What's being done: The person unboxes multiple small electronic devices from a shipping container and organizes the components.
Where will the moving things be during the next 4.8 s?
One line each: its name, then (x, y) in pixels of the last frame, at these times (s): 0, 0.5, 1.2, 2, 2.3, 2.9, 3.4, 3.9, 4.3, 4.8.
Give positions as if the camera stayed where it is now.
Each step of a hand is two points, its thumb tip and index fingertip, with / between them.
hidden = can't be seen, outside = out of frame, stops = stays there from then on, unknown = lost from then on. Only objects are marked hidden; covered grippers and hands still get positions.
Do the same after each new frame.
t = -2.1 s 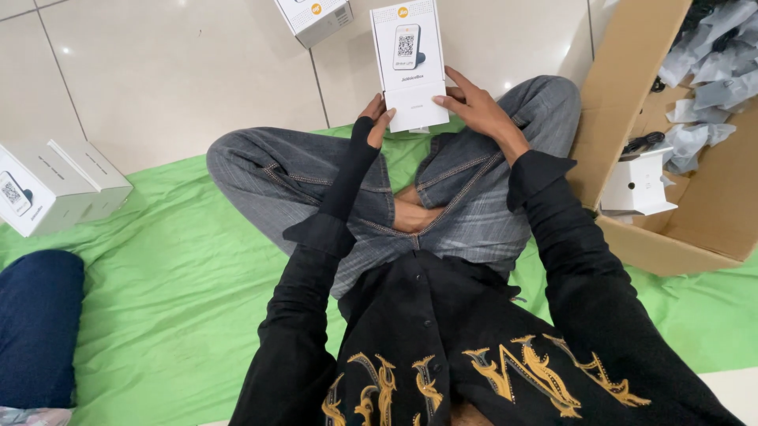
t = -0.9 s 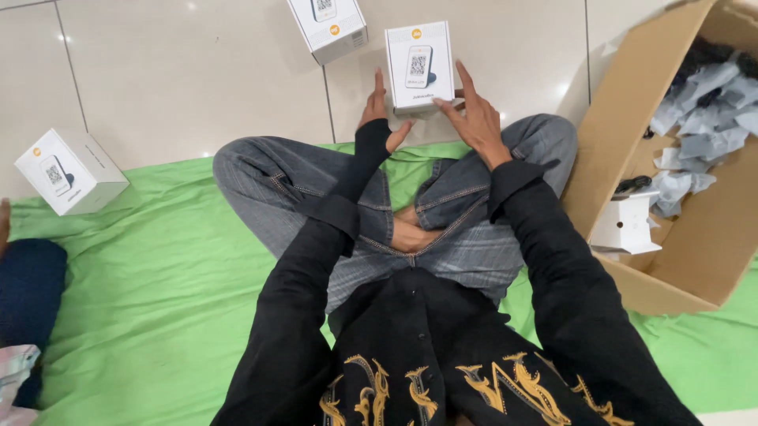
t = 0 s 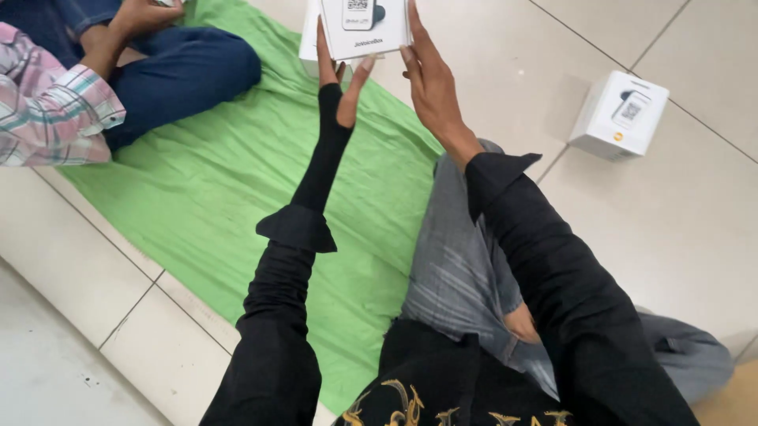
white product box with QR code picture: (365, 26) (315, 37) outside stops
white product box with QR code picture: (619, 115) (619, 115) (619, 115) (685, 162) (683, 224) (666, 214) (646, 220) (682, 238) (703, 235) (697, 225)
left hand: (372, 63)/(322, 19) (286, 53)/(288, 42) (516, 54)/(506, 29) (654, 154)/(648, 118) (689, 218)/outside (618, 206)/(598, 190) (620, 224)/(570, 194) (603, 273)/(624, 221) (671, 238)/(680, 234) (743, 190)/(740, 189)
right hand: (403, 53)/(414, 8) (357, 91)/(328, 40) (571, 77)/(633, 38) (646, 200)/(652, 192) (673, 256)/(723, 245) (705, 241)/(697, 233) (672, 254)/(675, 243) (685, 292)/(687, 278) (742, 291)/(719, 272) (663, 255)/(693, 246)

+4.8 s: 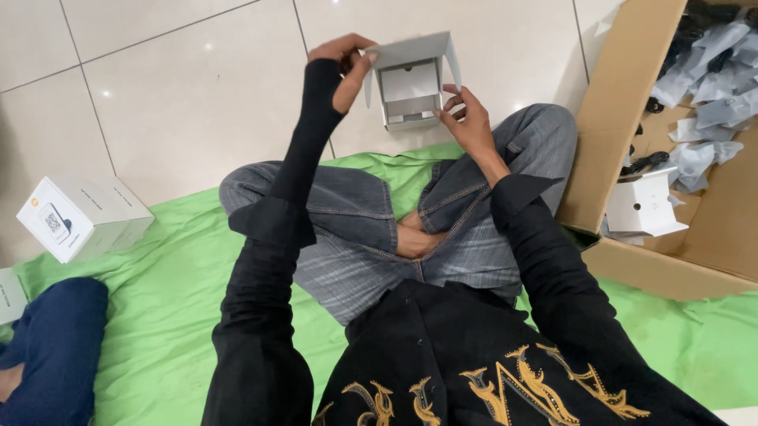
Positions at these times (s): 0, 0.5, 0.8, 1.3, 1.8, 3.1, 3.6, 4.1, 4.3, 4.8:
white product box with QR code picture: (410, 85) (410, 73) (407, 77) (404, 74) (400, 69) (375, 92) stops
white folded cardboard insert: (410, 83) (410, 83) (410, 83) (409, 93) (409, 94) (478, 24) stops
coiled black cable: hidden hidden hidden hidden hidden hidden hidden hidden (738, 96) outside
left hand: (371, 54)/(374, 52) (377, 3)/(366, 7) (383, 17)/(361, 23) (399, 110)/(391, 66) (395, 117)/(392, 68) (552, 94)/(583, 29) unknown
right hand: (436, 113)/(444, 86) (437, 112)/(445, 87) (439, 116)/(447, 83) (423, 102)/(408, 58) (429, 106)/(406, 66) unknown

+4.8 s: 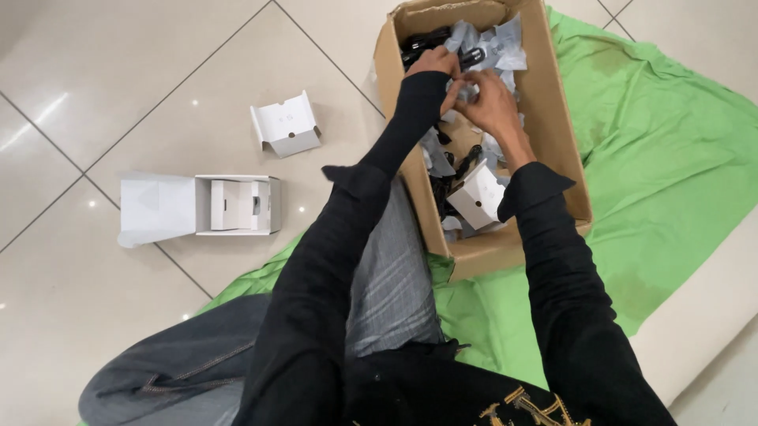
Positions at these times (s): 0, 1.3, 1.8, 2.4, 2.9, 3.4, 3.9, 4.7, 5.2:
coiled black cable: (470, 57) (209, 194) (201, 217) (201, 217) (201, 217) (201, 217) (201, 217) (201, 217) hidden
small adapter in translucent bag: (467, 91) (253, 161) (255, 172) (250, 195) (237, 188) (234, 196) (246, 191) (242, 187) (228, 192)
left hand: (457, 89)/(453, 76) (226, 197)/(217, 192) (203, 212)/(177, 195) (239, 210)/(194, 188) (205, 193)/(209, 192) (229, 210)/(185, 188) (246, 202)/(198, 182) (242, 208)/(176, 185) (209, 210)/(157, 183)
right hand: (453, 106)/(461, 78) (243, 185)/(229, 160) (247, 193)/(230, 171) (241, 211)/(216, 202) (236, 220)/(198, 196) (235, 219)/(204, 198) (234, 213)/(207, 199) (236, 205)/(214, 194) (228, 205)/(214, 194)

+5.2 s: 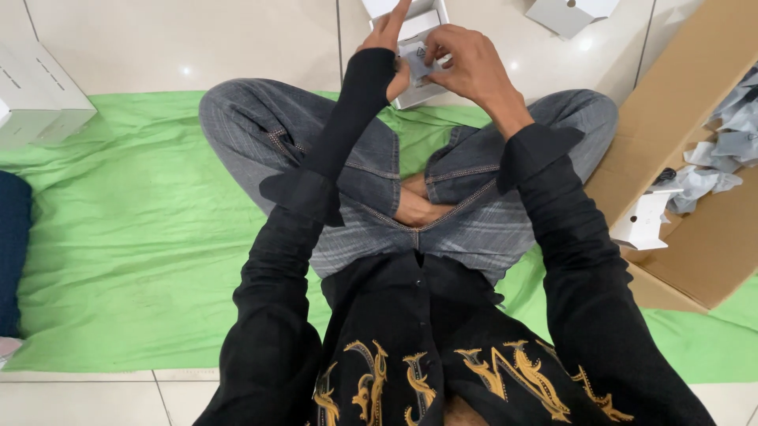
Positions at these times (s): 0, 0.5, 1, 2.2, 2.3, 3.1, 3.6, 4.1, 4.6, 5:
white folded cardboard insert: (571, 14) (571, 14) (571, 14) (571, 14) (571, 14) (571, 14) (563, 36) (562, 33) (435, 49) (423, 52)
left hand: (404, 65)/outside (395, 40)/(409, 4) (406, 51)/(411, 3) (419, 66)/outside (417, 64)/outside (421, 72)/(425, 10) (419, 68)/(424, 6) (424, 79)/outside (390, 68)/(387, 3) (387, 71)/(386, 12)
right hand: (427, 77)/(433, 57) (427, 68)/(431, 59) (423, 65)/(428, 53) (429, 75)/(419, 65) (429, 78)/(420, 66) (559, 63)/(591, 34) (554, 48)/(584, 19) (563, 37)/(593, 3) (459, 66)/(466, 11) (449, 73)/(455, 15)

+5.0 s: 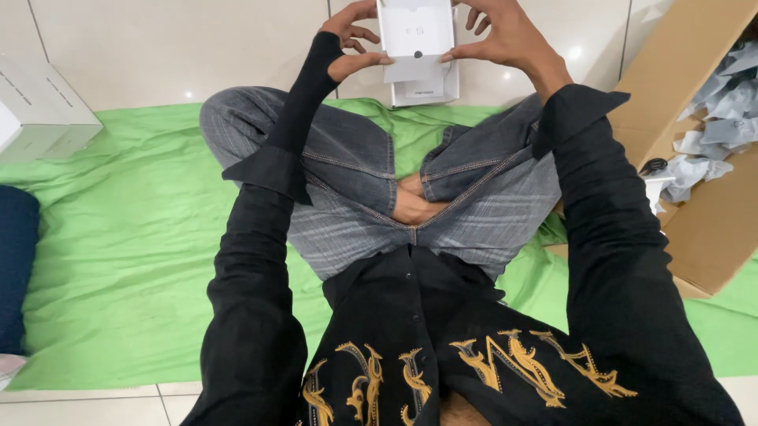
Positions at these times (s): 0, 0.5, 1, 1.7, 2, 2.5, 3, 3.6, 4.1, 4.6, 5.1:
white product box with QR code picture: (424, 83) (424, 83) (424, 83) (429, 55) (427, 46) (439, 39) (442, 44) (446, 39) (446, 44) (436, 43) (442, 35)
white folded cardboard insert: (416, 38) (423, 41) (429, 41) (427, 40) (424, 35) (432, 35) hidden hidden hidden hidden hidden
left hand: (385, 65)/(382, 7) (393, 68)/(389, 12) (402, 62)/(374, 1) (413, 64)/(387, 2) (408, 59)/outside outside (392, 0)/outside (395, 4)/outside (402, 2)/outside (408, 45)/(373, 7) (414, 98)/(394, 62)
right hand: (447, 64)/(449, 6) (448, 69)/(450, 5) (454, 45)/outside (438, 59)/outside (435, 66)/outside outside outside outside outside (447, 44)/outside (457, 80)/(470, 53)

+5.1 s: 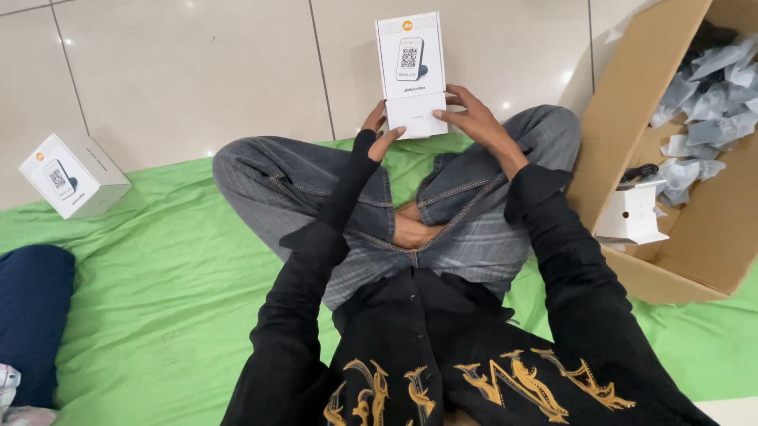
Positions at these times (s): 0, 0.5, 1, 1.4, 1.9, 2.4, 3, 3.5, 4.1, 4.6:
white product box with QR code picture: (412, 73) (410, 61) (409, 51) (409, 50) (355, 45) (117, 178) (108, 212) (43, 191) stops
left hand: (402, 129)/(380, 100) (392, 116)/(374, 57) (386, 104)/(389, 56) (392, 103)/(388, 50) (365, 97)/(319, 65) (70, 222)/(65, 216) (82, 244)/(54, 241) (130, 204)/(87, 191) (467, 75)/(470, 36) (505, 27)/outside
right hand: (436, 109)/(447, 84) (433, 110)/(444, 51) (432, 99)/(429, 55) (422, 99)/(428, 53) (390, 57)/(388, 44) (120, 178)/(99, 152) (184, 244)/(142, 230) (256, 200)/(237, 198) (538, 47)/(555, 15) outside

